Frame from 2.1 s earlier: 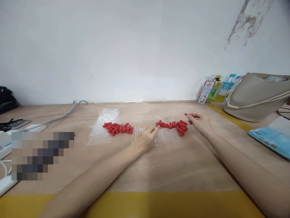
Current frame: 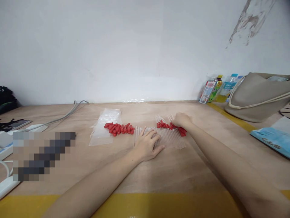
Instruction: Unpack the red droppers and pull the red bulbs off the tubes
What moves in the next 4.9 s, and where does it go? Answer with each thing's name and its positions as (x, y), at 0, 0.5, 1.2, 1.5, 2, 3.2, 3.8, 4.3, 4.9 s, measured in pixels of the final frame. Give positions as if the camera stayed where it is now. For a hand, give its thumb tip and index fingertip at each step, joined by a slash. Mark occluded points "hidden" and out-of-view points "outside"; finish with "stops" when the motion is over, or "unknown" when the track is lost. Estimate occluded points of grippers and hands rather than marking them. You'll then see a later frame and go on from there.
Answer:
red rubber bulb: (174, 125) (177, 132) (167, 147) (168, 147) (180, 131) (185, 119) hidden hidden hidden
clear dropper tube: (173, 117) (166, 128) (161, 146) (161, 146) (158, 140) (161, 136) hidden hidden hidden
left hand: (164, 147)/(162, 137) (158, 138)/(156, 124) (161, 147)/(163, 147) (160, 147)/(163, 147) (152, 141)/(156, 137) (163, 144)/(166, 135) (164, 146)/(164, 137) (164, 147)/(160, 137) (161, 143)/(161, 134)
right hand: (173, 123)/(175, 123) (175, 132)/(173, 127) (167, 148)/(164, 146) (169, 148)/(165, 146) (181, 135)/(178, 132) (185, 116)/(184, 119) (176, 118)/(179, 120) (174, 121)/(175, 121) (172, 121)/(174, 120)

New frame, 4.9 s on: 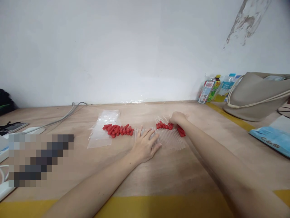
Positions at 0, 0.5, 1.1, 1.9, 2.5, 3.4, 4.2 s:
red rubber bulb: (172, 124) (177, 137) (170, 145) (172, 145) (175, 144) (187, 122) (185, 122)
clear dropper tube: (167, 119) (166, 135) (165, 144) (167, 146) (167, 146) (163, 134) hidden
left hand: (160, 145)/(160, 135) (161, 142)/(163, 128) (163, 146)/(165, 144) (162, 148)/(165, 147) (162, 146)/(164, 145) (158, 135)/(163, 137) (171, 147)/(167, 138)
right hand: (172, 121)/(173, 121) (174, 136)/(171, 133) (169, 146)/(165, 143) (177, 148)/(169, 146) (182, 147)/(173, 144) (187, 122)/(186, 121) (180, 119)/(178, 120)

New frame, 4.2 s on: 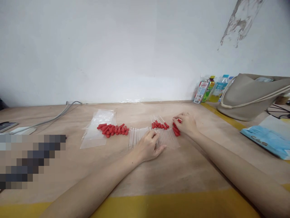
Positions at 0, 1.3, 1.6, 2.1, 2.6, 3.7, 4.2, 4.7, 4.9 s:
red rubber bulb: (167, 125) (167, 141) (166, 144) (167, 144) (176, 133) (179, 122) (179, 122) hidden hidden
clear dropper tube: (162, 119) (160, 142) (160, 144) (161, 144) (157, 139) (156, 136) hidden hidden hidden
left hand: (165, 146)/(162, 138) (158, 142)/(160, 139) (157, 145)/(160, 145) (157, 146)/(160, 146) (153, 140)/(155, 140) (160, 148)/(160, 134) (159, 147)/(158, 136) (158, 147)/(156, 135) (158, 147)/(155, 134)
right hand: (175, 119)/(174, 120) (166, 142)/(165, 140) (168, 145)/(163, 143) (173, 147)/(165, 144) (180, 140)/(173, 137) (180, 121)/(179, 122) (181, 122)/(180, 122) (166, 121)/(168, 124) (163, 123)/(165, 125)

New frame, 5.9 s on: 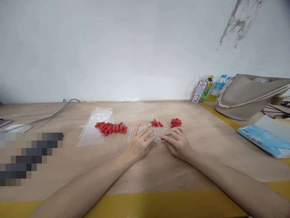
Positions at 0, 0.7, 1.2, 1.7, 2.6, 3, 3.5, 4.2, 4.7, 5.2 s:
red rubber bulb: (163, 139) (163, 143) (166, 143) (184, 115) (175, 126) (176, 122) hidden hidden hidden hidden
clear dropper tube: (156, 139) (158, 143) (159, 143) (151, 128) (155, 134) hidden hidden hidden hidden hidden
red rubber bulb: (160, 124) (160, 124) (160, 124) (160, 124) (160, 124) (160, 124) (162, 124) (162, 140) (157, 146) (159, 146)
clear dropper tube: (156, 119) (156, 119) (156, 119) (156, 119) (156, 119) (156, 119) (157, 118) (153, 140) (152, 145) (153, 147)
left hand: (155, 140)/(157, 137) (156, 144)/(158, 145) (153, 143)/(156, 143) (148, 134)/(155, 128) (167, 147)/(166, 137) (167, 148)/(165, 137) (152, 147)/(154, 144) (148, 143)/(153, 135) (150, 148)/(153, 147) (149, 150)/(152, 148)
right hand: (164, 140)/(160, 137) (164, 145)/(161, 143) (171, 144)/(164, 142) (183, 118)/(181, 114) (176, 126)/(177, 126) (177, 120)/(176, 122) (160, 121)/(164, 123) (165, 140)/(160, 137) (159, 148)/(155, 145) (162, 149)/(157, 147)

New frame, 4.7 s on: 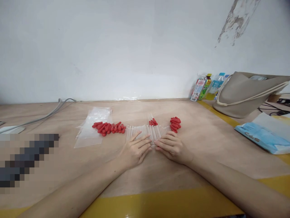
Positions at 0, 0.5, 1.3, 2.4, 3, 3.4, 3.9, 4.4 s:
red rubber bulb: (156, 146) (158, 146) (185, 114) (179, 116) (175, 117) hidden hidden hidden
clear dropper tube: (152, 146) (153, 147) (151, 129) (152, 135) hidden hidden hidden hidden
red rubber bulb: (155, 122) (155, 122) (155, 122) (155, 122) (155, 122) (156, 121) (157, 119) (160, 137)
clear dropper tube: (152, 116) (152, 116) (152, 116) (152, 116) (152, 116) (152, 116) (152, 116) (151, 139)
left hand: (149, 148)/(152, 147) (148, 150)/(152, 148) (150, 132)/(155, 132) (153, 146)/(155, 140) (153, 146)/(155, 140) (151, 144)/(153, 138) (149, 141)/(151, 133) (148, 139)/(151, 137)
right hand: (158, 148)/(155, 144) (162, 149)/(156, 147) (185, 118)/(185, 113) (178, 114)/(176, 114) (174, 110)/(173, 111) (153, 119)/(157, 123) (154, 117)/(158, 121) (162, 138)/(161, 135)

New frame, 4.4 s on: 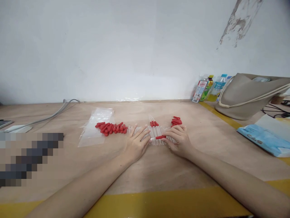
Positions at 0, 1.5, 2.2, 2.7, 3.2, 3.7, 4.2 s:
red rubber bulb: (161, 137) (175, 122) (179, 118) (178, 118) hidden hidden hidden
clear dropper tube: (152, 139) (152, 134) (162, 132) hidden hidden hidden hidden
red rubber bulb: (156, 124) (156, 124) (156, 124) (156, 124) (158, 123) (161, 116) (159, 143)
clear dropper tube: (153, 118) (153, 118) (153, 118) (153, 118) (154, 118) (154, 111) (154, 144)
left hand: (149, 140)/(153, 138) (147, 137)/(150, 137) (160, 138)/(163, 140) (167, 145)/(166, 140) (148, 149)/(152, 145) (148, 148)/(152, 140) (151, 145)/(155, 141)
right hand: (163, 138)/(162, 136) (178, 125)/(175, 123) (177, 115)/(179, 116) (181, 110)/(181, 113) (158, 120)/(160, 123) (159, 117)/(160, 115) (159, 144)/(157, 142)

